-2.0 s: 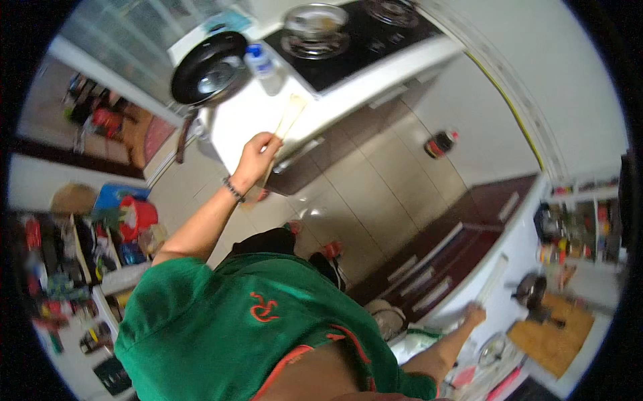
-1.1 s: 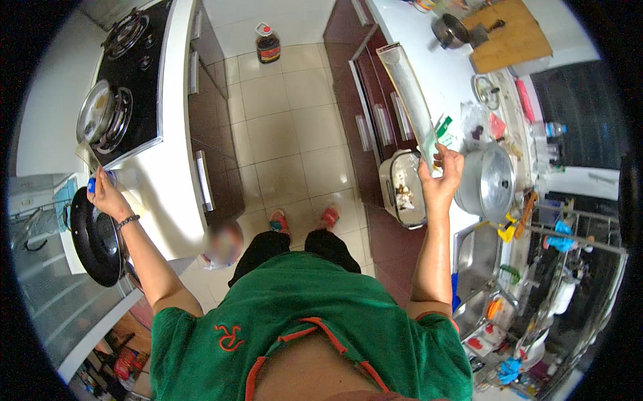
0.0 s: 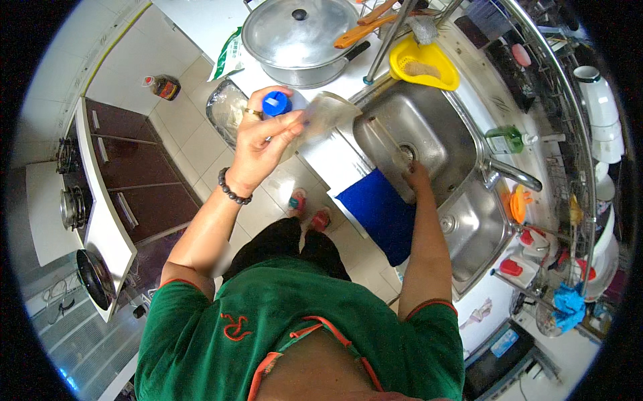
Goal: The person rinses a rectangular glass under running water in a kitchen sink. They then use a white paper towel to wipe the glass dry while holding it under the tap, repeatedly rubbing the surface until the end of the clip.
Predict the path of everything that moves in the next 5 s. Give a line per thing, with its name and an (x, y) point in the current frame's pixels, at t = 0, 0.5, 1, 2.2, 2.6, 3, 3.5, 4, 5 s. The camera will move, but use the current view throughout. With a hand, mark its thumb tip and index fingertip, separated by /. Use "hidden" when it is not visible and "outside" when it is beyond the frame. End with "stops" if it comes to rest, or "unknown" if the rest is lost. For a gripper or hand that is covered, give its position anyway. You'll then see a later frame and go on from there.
long flat clear plastic strip: (310, 120) (366, 121) (337, 122) (358, 171) (383, 147) (398, 145) (406, 145) (413, 139) (407, 135)
long narrow clear tray: (388, 151) hidden hidden (395, 168) stops
clear bottle with blue cap: (282, 104) (355, 106) (414, 168) (435, 176) (441, 172) (439, 175) (454, 168) (438, 180) (494, 101)
left hand: (298, 130)/(304, 115) (362, 129)/(369, 114) (341, 117)/(349, 120) (367, 155)/(369, 146) (387, 141)/(390, 129) (405, 140)/(405, 141) (411, 147)/(405, 147) (412, 146)/(407, 148) (415, 133)/(405, 143)
right hand: (403, 175)/(411, 166) (378, 168)/(391, 134) (418, 187)/(432, 169) (427, 173)/(430, 169) (446, 189)/(455, 176) (449, 188)/(455, 180) (448, 189)/(458, 180) (438, 199)/(448, 189) (437, 122)/(439, 119)

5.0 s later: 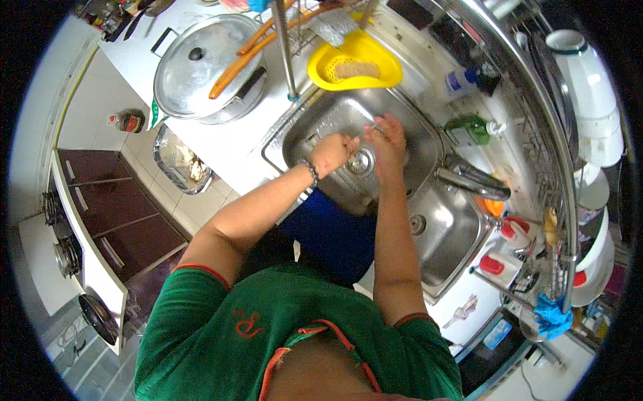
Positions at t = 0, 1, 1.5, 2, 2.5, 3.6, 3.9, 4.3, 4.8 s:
long flat clear plastic strip: (348, 146) (362, 170) (376, 180) (374, 177) (372, 181) (373, 120) (387, 120) (400, 123) (399, 131)
left hand: (356, 142)/(348, 155) (376, 155)/(382, 152) (372, 145)/(379, 143) (370, 156)/(374, 152) (358, 137)/(360, 137) (370, 142)/(379, 144) (375, 145)/(381, 155) (367, 151)/(367, 158) (354, 160)/(355, 167)
right hand: (380, 125)/(384, 121) (388, 146)/(379, 153) (374, 155)/(370, 159) (369, 156)/(366, 160) (370, 154)/(366, 162) (361, 164)/(354, 168) (363, 164)/(357, 165) (369, 162)/(370, 166) (370, 155)/(367, 164)

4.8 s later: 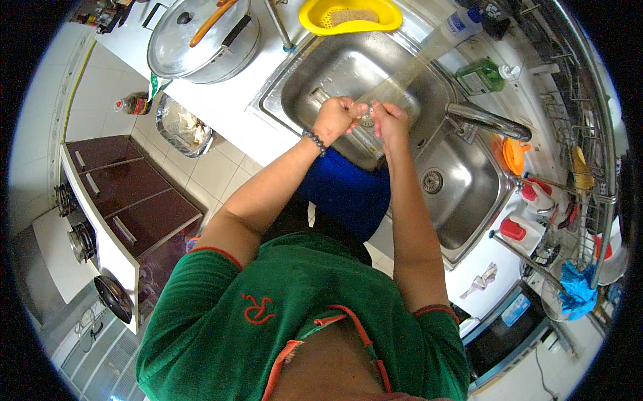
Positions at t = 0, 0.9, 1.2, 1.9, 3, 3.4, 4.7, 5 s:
long flat clear plastic strip: (404, 75) (382, 104) (380, 90) (373, 104) (357, 124) (369, 113) (392, 108) (396, 111)
left hand: (358, 108)/(360, 115) (352, 133)/(358, 141) (351, 126)/(353, 136) (350, 140)/(348, 149) (361, 115)/(366, 122) (374, 74)/(382, 80) (409, 91)/(403, 107) (403, 99)/(406, 103)
right hand: (374, 101)/(372, 111) (395, 82)/(388, 83) (364, 101)/(361, 101) (381, 87)/(378, 87) (369, 108)/(367, 102) (363, 147)/(356, 153) (431, 131)/(447, 120) (428, 133)/(444, 119)

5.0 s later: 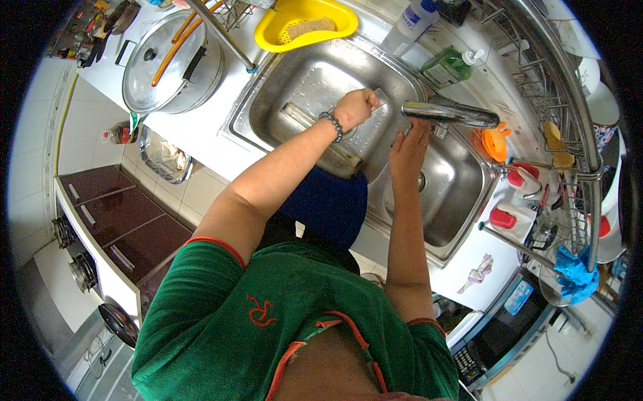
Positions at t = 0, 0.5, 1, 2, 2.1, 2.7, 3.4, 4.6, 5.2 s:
long flat clear plastic strip: (365, 115) (370, 123) (390, 104) (364, 104) (366, 100) (361, 107) (368, 115) (354, 94) (362, 99)
left hand: (370, 102)/(375, 107) (393, 105)/(380, 119) (373, 100)/(371, 100) (357, 98)/(354, 95) (356, 85)/(352, 78) (371, 112)/(378, 113) (367, 107)/(372, 108) (363, 97)/(368, 96) (375, 105)/(379, 110)
right hand: (399, 134)/(413, 117) (400, 135)/(416, 119) (381, 83)/(366, 82) (372, 102)/(372, 99) (373, 100)/(374, 97) (372, 120)/(372, 120) (381, 159)/(380, 159) (367, 117)/(368, 119) (379, 103)/(380, 103)

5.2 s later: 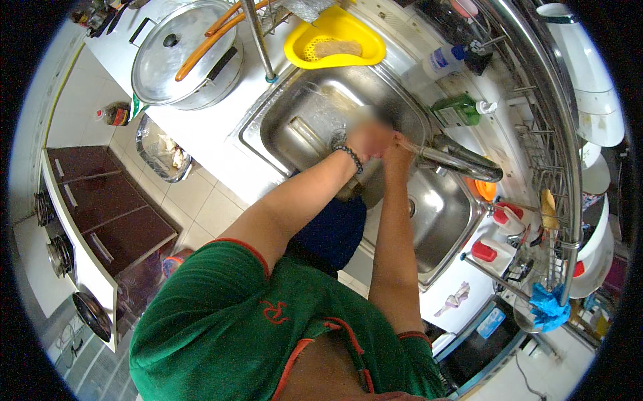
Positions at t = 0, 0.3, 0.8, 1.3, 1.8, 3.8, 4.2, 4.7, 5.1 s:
long flat clear plastic strip: (370, 125) (364, 120) (365, 121) (376, 142) (376, 133) (254, 159) (149, 167) (114, 85) (110, 60)
left hand: (381, 132)/(384, 138) (369, 123)/(373, 121) (373, 121)/(376, 119) (369, 120)/(373, 119) (378, 127)/(382, 125) (294, 151)/(311, 140) (194, 164)/(207, 148) (121, 83)/(123, 83) (128, 76)/(123, 74)
right hand: (387, 133)/(387, 132) (386, 142)/(389, 146) (389, 135)/(386, 146) (389, 155)/(389, 153) (409, 173)/(421, 164) (363, 170)/(383, 154) (321, 163)/(336, 151) (312, 166)/(320, 160) (312, 169)/(319, 165)

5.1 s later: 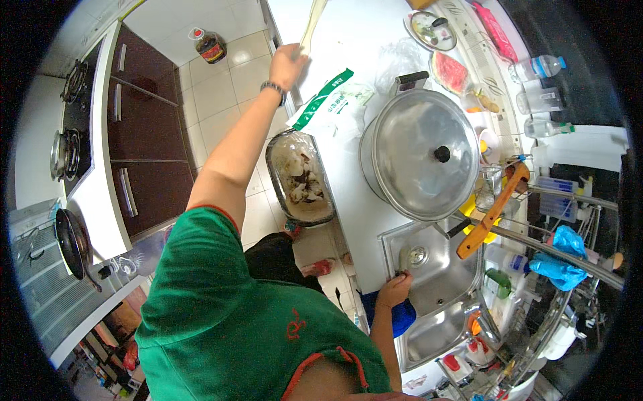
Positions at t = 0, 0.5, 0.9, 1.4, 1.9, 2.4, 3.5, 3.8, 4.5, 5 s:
green and white plastic bag: (333, 103) (340, 99) (328, 98) (307, 94) (306, 122) (344, 240) (276, 192) (304, 166) (304, 172) (291, 167)
left hand: (306, 58)/(298, 46) (342, 98)/(339, 92) (326, 87)/(305, 70) (302, 83)/(292, 64) (304, 104)/(290, 78) (333, 217)/(324, 189) (280, 192)/(263, 161) (304, 175)/(300, 171) (308, 177)/(304, 175) (309, 105)/(322, 104)
right hand: (403, 275)/(406, 272) (404, 275)/(407, 272) (404, 274)/(407, 272) (403, 275)/(405, 272) (408, 274)/(412, 272) (343, 226)/(349, 207) (297, 236)/(302, 211) (309, 220)/(314, 200) (326, 132)/(342, 114) (301, 159)/(306, 139)

